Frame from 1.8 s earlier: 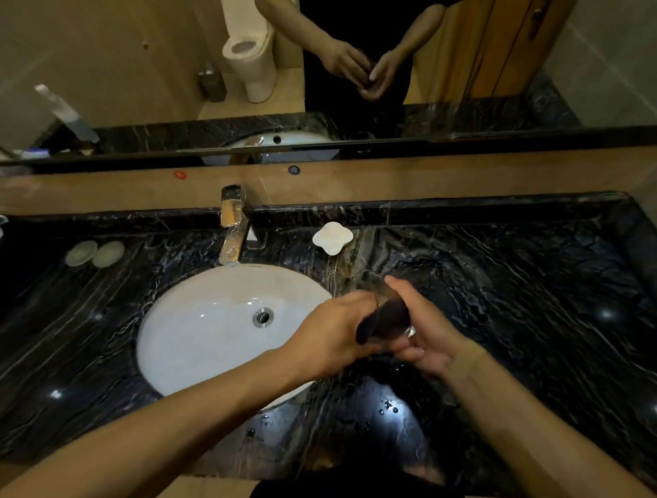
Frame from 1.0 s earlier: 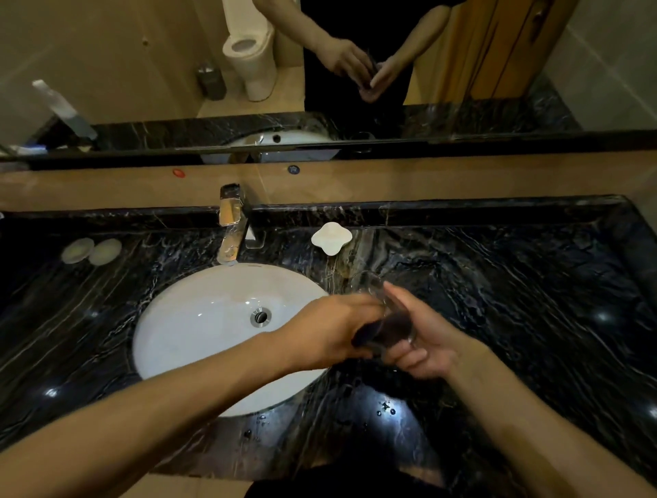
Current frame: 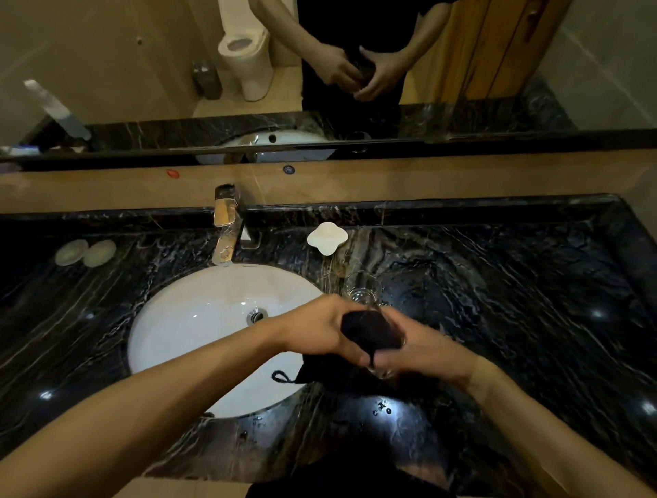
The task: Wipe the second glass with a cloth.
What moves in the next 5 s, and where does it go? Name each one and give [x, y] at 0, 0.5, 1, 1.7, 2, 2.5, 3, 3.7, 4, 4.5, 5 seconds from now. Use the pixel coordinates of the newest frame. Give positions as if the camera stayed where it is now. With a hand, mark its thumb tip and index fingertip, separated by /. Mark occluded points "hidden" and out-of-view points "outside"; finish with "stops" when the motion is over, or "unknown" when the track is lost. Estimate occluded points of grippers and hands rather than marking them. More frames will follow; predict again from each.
clear drinking glass: [382, 347] [388, 349] [392, 315] [390, 306] [396, 318] [398, 310] [392, 314] [400, 324] [401, 319] [395, 331] [394, 323]
dark cloth: [354, 344] [337, 318] [370, 302] [355, 291] [382, 298] [360, 292] [358, 295] [376, 299] [363, 295] [374, 302] [355, 297]
left hand: [363, 360]/[371, 337] [344, 341]/[359, 311] [388, 313]/[375, 270] [368, 294]/[367, 264] [394, 315]/[396, 281] [367, 299]/[366, 266] [367, 306]/[363, 273] [392, 316]/[391, 286] [373, 308]/[373, 274] [389, 320]/[388, 289] [368, 310]/[369, 278]
right hand: [363, 354]/[358, 319] [388, 372]/[356, 321] [393, 281]/[404, 276] [406, 274]/[381, 278] [408, 270]/[381, 280] [424, 266]/[384, 273] [405, 274]/[379, 284] [406, 271]/[388, 289] [426, 272]/[376, 288] [404, 273]/[373, 287] [422, 277]/[378, 292]

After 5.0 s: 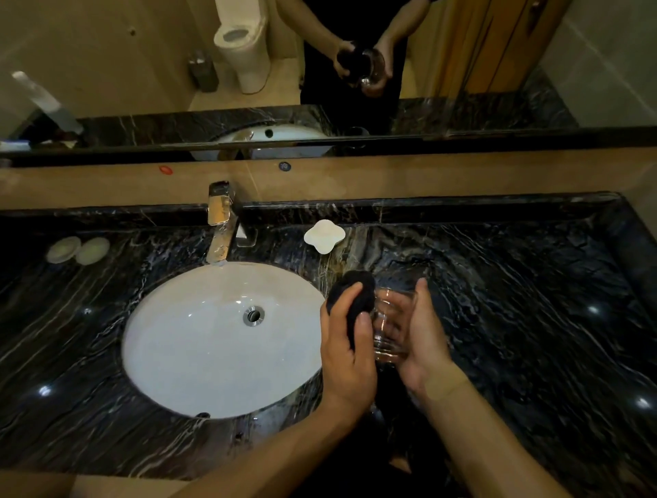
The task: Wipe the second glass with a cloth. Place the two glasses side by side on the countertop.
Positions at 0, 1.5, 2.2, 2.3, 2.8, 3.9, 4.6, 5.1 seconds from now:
clear drinking glass: [391, 325] [396, 331] [404, 335] [403, 336] [381, 338] [404, 354] [415, 413] [287, 489]
clear drinking glass: hidden hidden hidden hidden [349, 288] [347, 286] [316, 355] outside
dark cloth: [352, 300] [361, 304] [367, 308] [365, 309] [294, 303] [282, 262] stops
left hand: [365, 314]/[366, 281] [367, 316]/[372, 290] [374, 327]/[381, 300] [371, 325]/[378, 300] [290, 275]/[293, 278] [363, 322]/[351, 273] [344, 370]/[323, 323] outside/[179, 461]
right hand: [420, 279]/[375, 294] [409, 290]/[383, 306] [416, 291]/[372, 298] [421, 292]/[373, 295] [376, 321]/[391, 295] [374, 364]/[414, 333] [382, 427]/[423, 381] outside/[278, 451]

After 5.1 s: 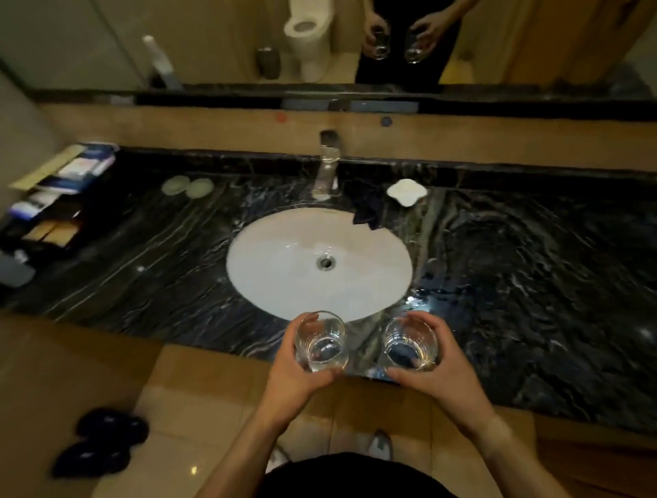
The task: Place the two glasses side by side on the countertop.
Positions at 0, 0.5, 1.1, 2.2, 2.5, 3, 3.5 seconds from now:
clear drinking glass: [409, 344] [186, 381] [84, 353] [140, 216] [141, 204] [173, 174] [185, 166]
clear drinking glass: [321, 342] [45, 435] outside [44, 182] [62, 169] [107, 146] [133, 142]
left hand: [337, 376]/[315, 320] [139, 441]/[107, 390] [37, 400]/[1, 363] [103, 230]/[96, 194] [117, 214]/[107, 181] [152, 184]/[141, 156] [171, 178]/[163, 154]
right hand: [384, 378]/[401, 318] [169, 428]/[177, 357] [72, 389]/[80, 331] [122, 234]/[147, 202] [124, 217]/[150, 190] [161, 187]/[177, 162] [175, 178]/[188, 155]

